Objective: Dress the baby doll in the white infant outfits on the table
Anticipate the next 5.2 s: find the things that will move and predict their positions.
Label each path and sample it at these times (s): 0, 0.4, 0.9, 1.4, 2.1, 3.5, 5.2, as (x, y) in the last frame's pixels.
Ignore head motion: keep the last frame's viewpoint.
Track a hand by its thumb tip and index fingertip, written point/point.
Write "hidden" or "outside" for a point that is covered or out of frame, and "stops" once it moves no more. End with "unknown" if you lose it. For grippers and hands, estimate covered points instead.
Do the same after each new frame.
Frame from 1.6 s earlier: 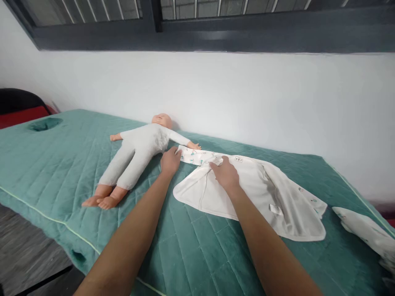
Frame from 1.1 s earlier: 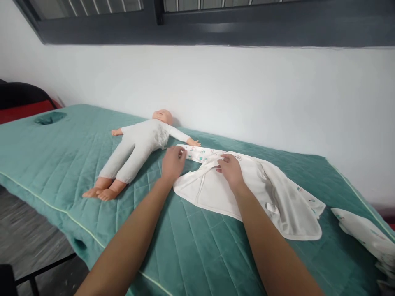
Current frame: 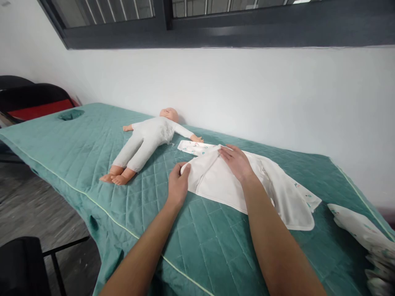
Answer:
white printed baby shirt: (241, 185) (250, 180) (249, 179) (244, 185) (236, 181) (236, 181) (227, 179)
left hand: (188, 165)/(190, 167) (190, 171)/(194, 166) (205, 183)/(211, 177) (199, 183)/(207, 179) (201, 182)/(206, 180) (215, 198)/(212, 200) (133, 131)/(142, 134)
right hand: (227, 150)/(225, 145) (222, 156)/(216, 151) (212, 159)/(215, 149) (221, 162)/(225, 153) (284, 175)/(287, 175) (309, 178)/(318, 174) (166, 113)/(182, 113)

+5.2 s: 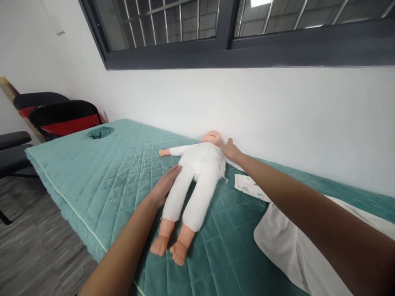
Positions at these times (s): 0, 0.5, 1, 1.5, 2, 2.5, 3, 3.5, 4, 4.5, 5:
baby doll: (199, 169) (252, 182) (386, 262) (358, 255) (370, 262) outside (388, 280) (375, 271) (366, 268) (384, 278) (369, 262)
white printed baby shirt: (296, 243) (296, 243) (296, 243) (286, 251) (292, 244) (301, 247) (300, 245) (295, 248) (297, 253) (288, 241) (282, 238)
left hand: (183, 167)/(187, 167) (261, 194)/(251, 176) outside/(367, 229) (296, 217)/(292, 209) (287, 198)/(286, 202) (287, 196)/(279, 194) (279, 192)/(277, 196) (292, 202)/(290, 206) (309, 207)/(306, 212) (290, 207)/(280, 203) (297, 209)/(286, 207)
right hand: (215, 140)/(228, 139) (266, 137)/(269, 141) (376, 190)/(370, 186) (320, 193)/(312, 177) (312, 199)/(306, 190) (332, 207)/(323, 196) (323, 209)/(323, 205) (319, 208)/(320, 203) (310, 204)/(311, 199) (364, 213)/(349, 199) outside

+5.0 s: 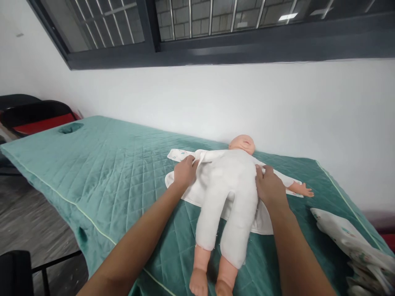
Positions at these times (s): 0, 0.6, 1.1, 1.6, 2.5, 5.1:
baby doll: (233, 185) (221, 180) (223, 181) (221, 183) (221, 167) (216, 183)
white printed baby shirt: (199, 185) (240, 200) (238, 204) (212, 172) (234, 205) (230, 172)
left hand: (197, 161)/(195, 162) (218, 148)/(217, 151) (227, 152)/(225, 155) (206, 177)/(208, 179) (266, 173)/(271, 174) (237, 150)/(234, 148)
right hand: (258, 166)/(261, 167) (242, 162)/(249, 160) (236, 163)/(244, 159) (238, 162)/(245, 158) unknown

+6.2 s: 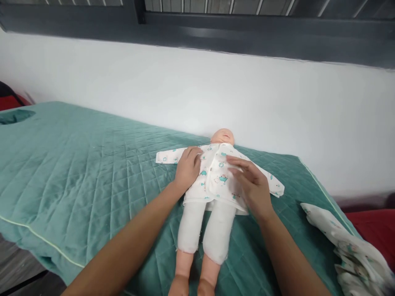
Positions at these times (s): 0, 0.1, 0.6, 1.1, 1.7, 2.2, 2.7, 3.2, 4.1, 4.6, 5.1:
left hand: (198, 155)/(205, 151) (192, 164)/(198, 160) (189, 195)/(197, 175) (188, 199)/(194, 182) (183, 203)/(182, 203) (179, 187)/(179, 197) (180, 187)/(179, 197) (175, 171)/(172, 158) (167, 161)/(161, 150) (166, 162)/(162, 150) (166, 166)/(162, 154)
right hand: (232, 169)/(228, 163) (227, 172)/(226, 161) (237, 206)/(242, 182) (253, 215)/(248, 211) (251, 225)/(245, 217) (271, 193)/(267, 188) (277, 173)/(271, 163) (284, 176)/(284, 168) (280, 178)/(282, 168) unknown

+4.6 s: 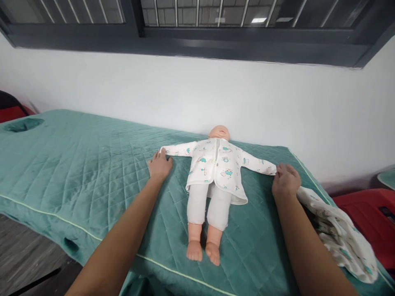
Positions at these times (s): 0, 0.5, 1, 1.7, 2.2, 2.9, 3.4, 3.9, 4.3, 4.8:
white printed baby shirt: (215, 164) (215, 165) (215, 165) (217, 164) (220, 164) (219, 168) (217, 168) (228, 181) stops
white printed baby pants: (341, 234) (341, 234) (341, 234) (341, 234) (341, 234) (341, 234) (336, 231) (305, 237) (267, 248) (234, 256)
left hand: (169, 157)/(165, 148) (170, 160)/(166, 151) (189, 189)/(195, 171) (190, 185)/(199, 171) (184, 163)/(185, 171) (172, 177)/(168, 176) (176, 179)/(175, 179) (230, 210)/(232, 204) (273, 256)/(270, 193) (223, 202)/(188, 185)

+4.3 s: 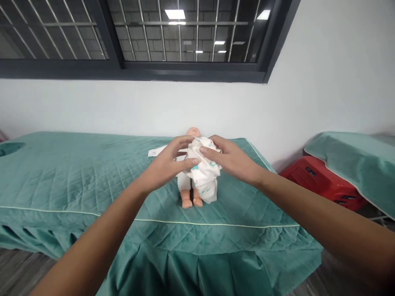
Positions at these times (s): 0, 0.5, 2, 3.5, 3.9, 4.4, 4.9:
white printed baby pants: (203, 167) (186, 167) (181, 175) (183, 174) (181, 174) (184, 175) (180, 184)
left hand: (198, 160)/(198, 141) (172, 136)/(162, 134) (186, 124)/(182, 138) (191, 147)/(192, 146) (185, 153)/(184, 154) (191, 145)/(193, 146) (188, 153)/(194, 153)
right hand: (199, 150)/(199, 150) (191, 143)/(199, 150) (187, 151)/(193, 146) (194, 142)/(195, 133) (190, 138)/(201, 140) (186, 136)/(189, 137) (186, 172)/(182, 166)

